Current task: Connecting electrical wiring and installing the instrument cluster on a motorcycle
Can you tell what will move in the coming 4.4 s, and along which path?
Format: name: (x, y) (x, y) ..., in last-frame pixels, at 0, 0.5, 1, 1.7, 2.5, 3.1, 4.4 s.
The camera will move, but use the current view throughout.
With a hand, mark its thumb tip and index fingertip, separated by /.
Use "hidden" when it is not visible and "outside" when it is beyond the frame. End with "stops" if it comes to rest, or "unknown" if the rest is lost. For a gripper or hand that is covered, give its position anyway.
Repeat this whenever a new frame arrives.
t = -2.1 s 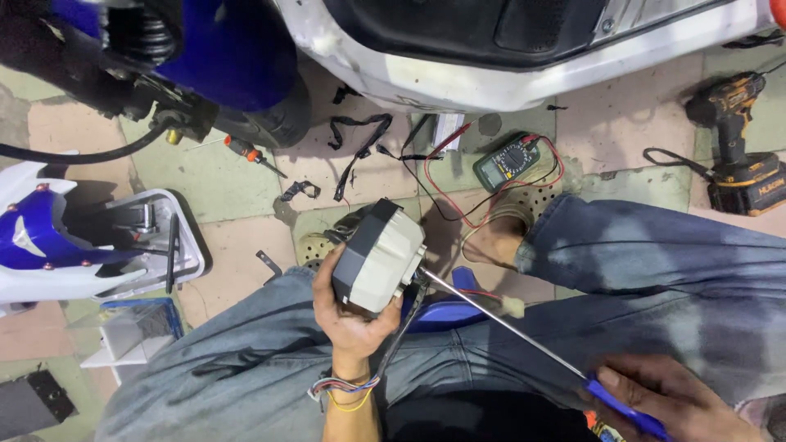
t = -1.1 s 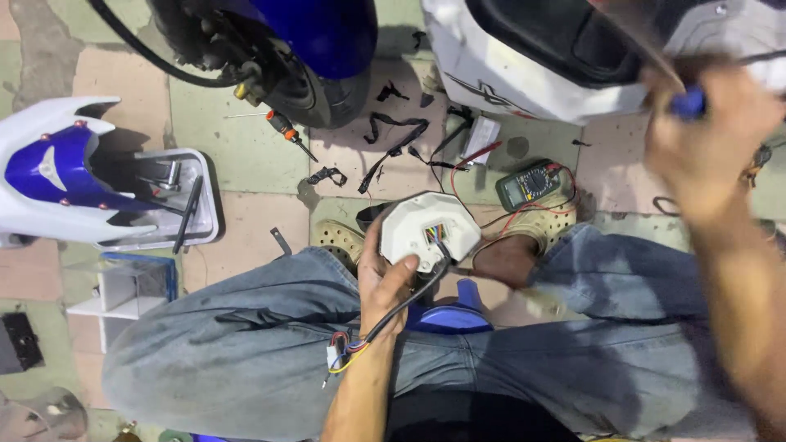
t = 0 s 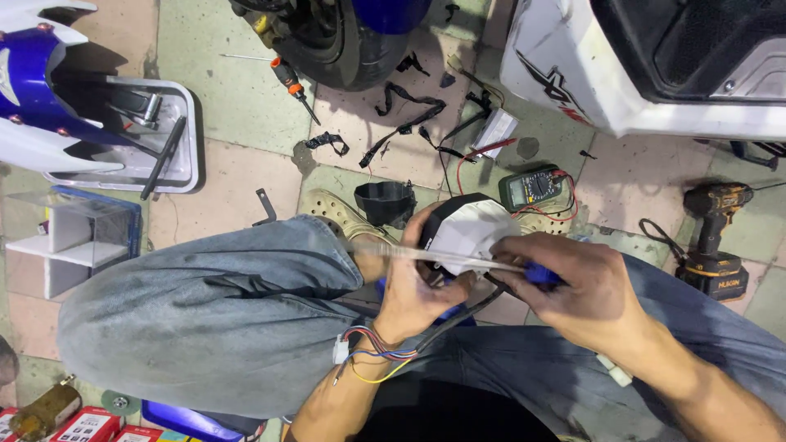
white and black instrument cluster with wires: (469, 235) (468, 238) (466, 237) (465, 240) (423, 211) (427, 214) (418, 214)
long blue-handled screwdriver: (473, 262) (455, 251) (448, 250) (452, 229) (624, 306) (619, 325) (616, 308)
left hand: (458, 281)/(445, 208) (469, 280)/(449, 209) (467, 279)/(449, 208) (468, 283)/(443, 209) (438, 242)/(400, 191) (436, 245)/(397, 193) (440, 251)/(383, 196)
right hand: (497, 276)/(499, 256) (501, 283)/(494, 244) (501, 282)/(492, 245) (497, 283)/(510, 243) (678, 367)/(668, 326) (689, 384)/(670, 341) (675, 357)/(693, 339)

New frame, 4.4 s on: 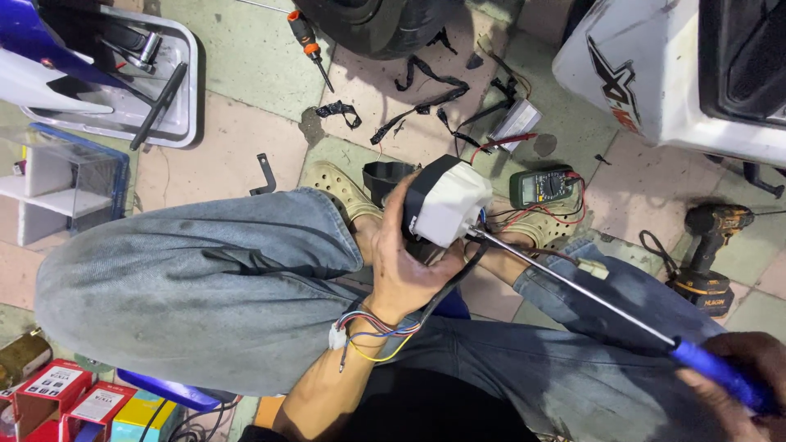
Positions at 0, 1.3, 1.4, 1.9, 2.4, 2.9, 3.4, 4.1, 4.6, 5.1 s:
white and black instrument cluster with wires: (447, 201) (441, 204) (439, 200) (453, 211) (453, 211) (445, 214) (441, 216) (640, 305) (661, 273) (646, 224)
long blue-handled screwdriver: (626, 318) (600, 324) (607, 313) (602, 340) (600, 337) (586, 339) (575, 346) (771, 297) (756, 259) outside
left hand: (465, 243)/(412, 177) (447, 248)/(413, 174) (450, 246)/(414, 173) (454, 257)/(426, 180) (456, 258)/(428, 185) (448, 259)/(409, 192) (445, 263)/(404, 199) (655, 348)/(615, 226) (657, 318)/(651, 244) (743, 164)/(706, 156)
right hand: (682, 373)/(701, 358) (653, 382)/(659, 356) (649, 372)/(672, 356) (659, 388)/(658, 361) (644, 390)/(666, 368) (626, 384)/(617, 376) (624, 392)/(598, 377) (687, 329)/(667, 329) (680, 317)/(692, 327) (768, 263)/(728, 258)

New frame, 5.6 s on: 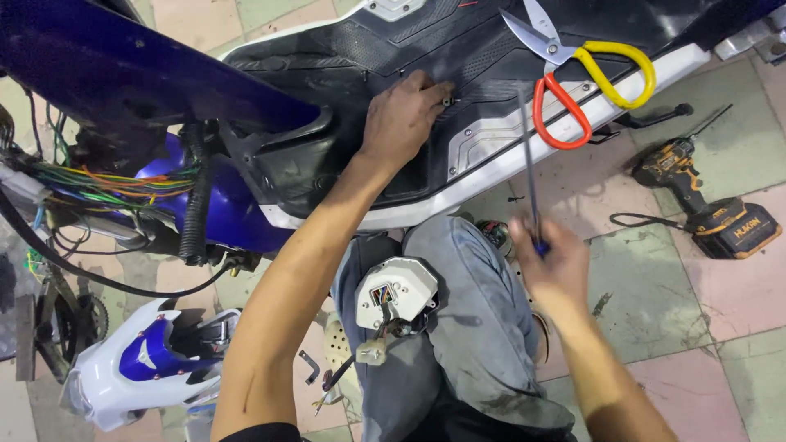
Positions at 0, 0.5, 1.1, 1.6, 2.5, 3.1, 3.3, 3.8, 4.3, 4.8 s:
long blue-handled screwdriver: (532, 190) (451, 77) (448, 199) (416, 258) (429, 253) (430, 247) (410, 261) (393, 321) (437, 246) (419, 251)
small translucent cable clamp: hidden hidden (361, 309) (373, 316) (383, 308) (385, 309) (382, 313) hidden hidden hidden
left hand: (441, 103)/(451, 84) (433, 105)/(428, 93) (361, 319)/(361, 309) (371, 320)/(354, 305) (370, 316)/(357, 311) (373, 319)/(366, 313) (371, 323)/(371, 314) (379, 340)/(377, 312) (371, 324)/(384, 315) (375, 323)/(385, 305)
right hand: (511, 223)/(510, 214) (455, 109)/(465, 109) (425, 243)/(429, 240) (393, 321)/(387, 310) (397, 322)/(392, 310) (399, 318)/(397, 303) (389, 319)/(384, 305) (407, 309)/(394, 306) (414, 296)/(411, 279) (412, 302)/(410, 286)

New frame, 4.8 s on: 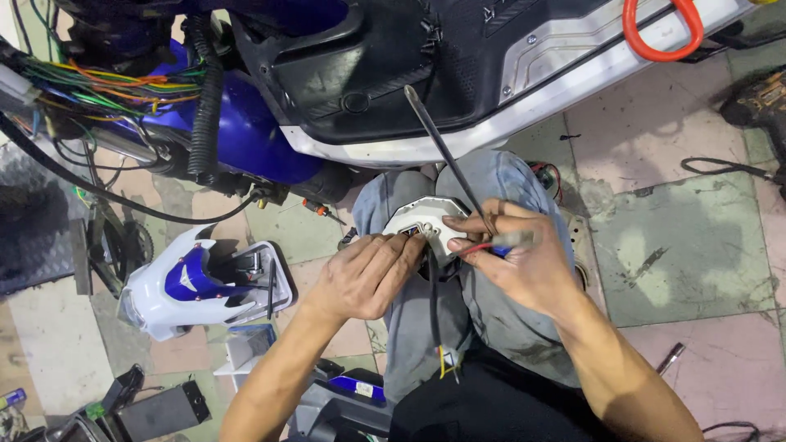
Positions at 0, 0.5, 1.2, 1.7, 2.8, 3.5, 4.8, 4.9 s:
white and black instrument cluster with wires: (427, 230) (428, 230) (437, 242) (440, 252) (429, 253) (432, 256) (424, 264) (423, 265)
long blue-handled screwdriver: (464, 187) (549, 259) (553, 255) (556, 253) (504, 243) (498, 251) (446, 240) (440, 254)
small translucent cable clamp: hidden hidden (438, 253) hidden (425, 271) (440, 280) (430, 290) (428, 292)
left hand: (410, 262)/(422, 244) (419, 253)/(419, 241) (433, 261)/(431, 258) (437, 284)/(436, 276) (426, 283)/(420, 271) (433, 292)/(434, 283) (431, 307)/(423, 296) (432, 309)/(425, 298)
right hand: (452, 243)/(450, 225) (462, 308)/(447, 298) (391, 352)/(395, 348) (473, 283)/(482, 259) (458, 300)/(463, 282) (457, 298)/(456, 291) (449, 316)/(447, 300) (448, 324)/(444, 312)

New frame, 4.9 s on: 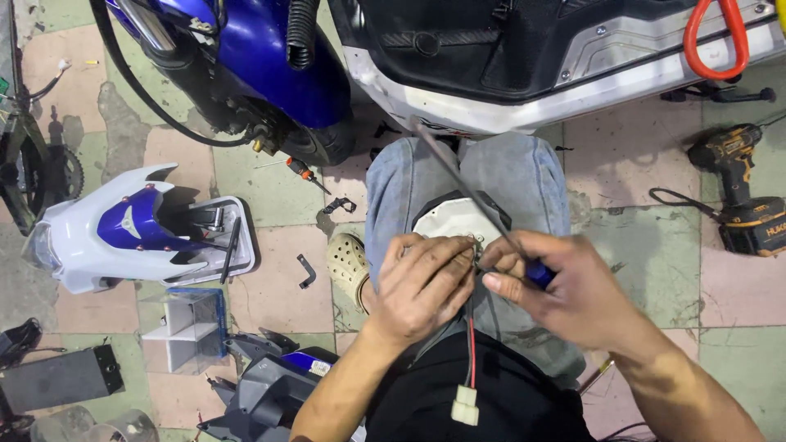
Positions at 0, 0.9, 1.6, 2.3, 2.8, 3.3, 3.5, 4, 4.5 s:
white and black instrument cluster with wires: (459, 227) (463, 248) (462, 247) (470, 249) (470, 253) (463, 250) (463, 247) (461, 246) (451, 246)
long blue-handled screwdriver: (489, 215) (504, 239) (499, 249) (504, 246) (492, 262) (496, 246) (494, 253) (490, 247) (477, 233)
small translucent cable clamp: (475, 250) (486, 281) (492, 270) (487, 275) (482, 284) (485, 286) hidden hidden hidden
left hand: (477, 268)/(471, 256) (462, 288)/(442, 240) (459, 279)/(445, 236) (478, 283)/(486, 266) (476, 294)/(490, 283) (488, 296)/(487, 273) (483, 281)/(486, 266) (480, 289)/(481, 272) (472, 283)/(471, 265)
right hand: (486, 287)/(484, 275) (486, 294)/(488, 276) (493, 287)/(512, 250) (502, 297)/(518, 256) (496, 299)/(502, 258) (498, 298)/(508, 259) (495, 303)/(508, 260) (494, 293)/(507, 261) (478, 295)/(474, 264)

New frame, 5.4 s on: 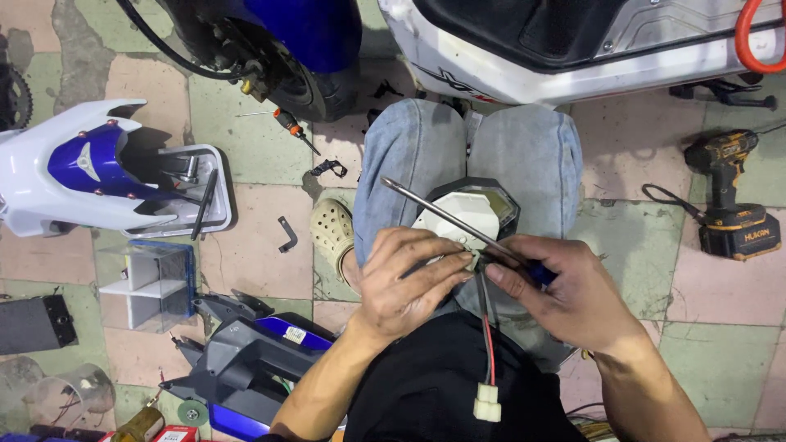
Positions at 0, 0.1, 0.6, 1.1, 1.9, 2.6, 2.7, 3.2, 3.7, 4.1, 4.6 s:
white and black instrument cluster with wires: (464, 220) (464, 218) (466, 218) (462, 218) (463, 214) (466, 207) (461, 205) (462, 207) (468, 213) (452, 239) (457, 248)
long blue-handled screwdriver: (479, 235) (479, 232) (468, 246) (448, 304) (477, 249) (490, 228) (486, 213) (507, 212) (527, 210) (486, 207) (480, 230)
small translucent cable clamp: (473, 259) (472, 260) (477, 260) hidden hidden (471, 229) (469, 229) (474, 223) (475, 223) hidden hidden
left hand: (465, 271)/(468, 262) (466, 269)/(468, 259) (466, 267)/(473, 262) (474, 280)/(473, 252) (469, 251)/(461, 247) (470, 245)/(466, 234) (464, 239)/(461, 223) (468, 233)/(472, 212) (471, 240)/(474, 210) (456, 268)/(428, 211) (464, 289)/(455, 225)
right hand: (488, 264)/(488, 273) (488, 266)/(492, 273) (482, 268)/(490, 271) (491, 290)/(501, 282) (484, 264)/(491, 258) (476, 243)/(476, 230) (475, 237)/(477, 227) (482, 229)/(485, 217) (496, 232)/(496, 213) (476, 240)/(484, 230) (501, 252)/(500, 220)

